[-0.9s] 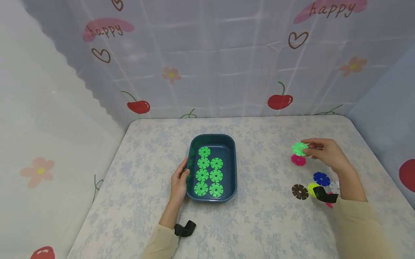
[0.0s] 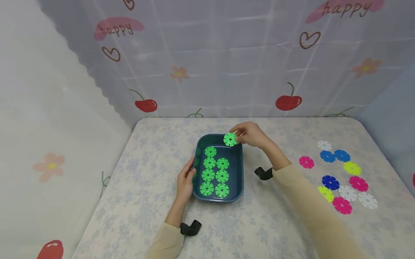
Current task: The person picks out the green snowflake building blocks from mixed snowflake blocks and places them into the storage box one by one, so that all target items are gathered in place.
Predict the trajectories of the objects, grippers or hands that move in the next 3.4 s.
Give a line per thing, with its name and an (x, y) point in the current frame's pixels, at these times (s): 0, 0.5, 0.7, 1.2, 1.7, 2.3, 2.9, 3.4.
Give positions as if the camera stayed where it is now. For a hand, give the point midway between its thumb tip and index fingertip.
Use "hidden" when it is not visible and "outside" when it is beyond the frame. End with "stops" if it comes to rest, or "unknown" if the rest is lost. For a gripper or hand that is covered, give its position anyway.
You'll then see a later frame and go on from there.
green snowflake block: (230, 140) (222, 145) (223, 145) (223, 149) (224, 150) stops
right hand: (235, 135) (225, 140) (225, 140) (224, 143) stops

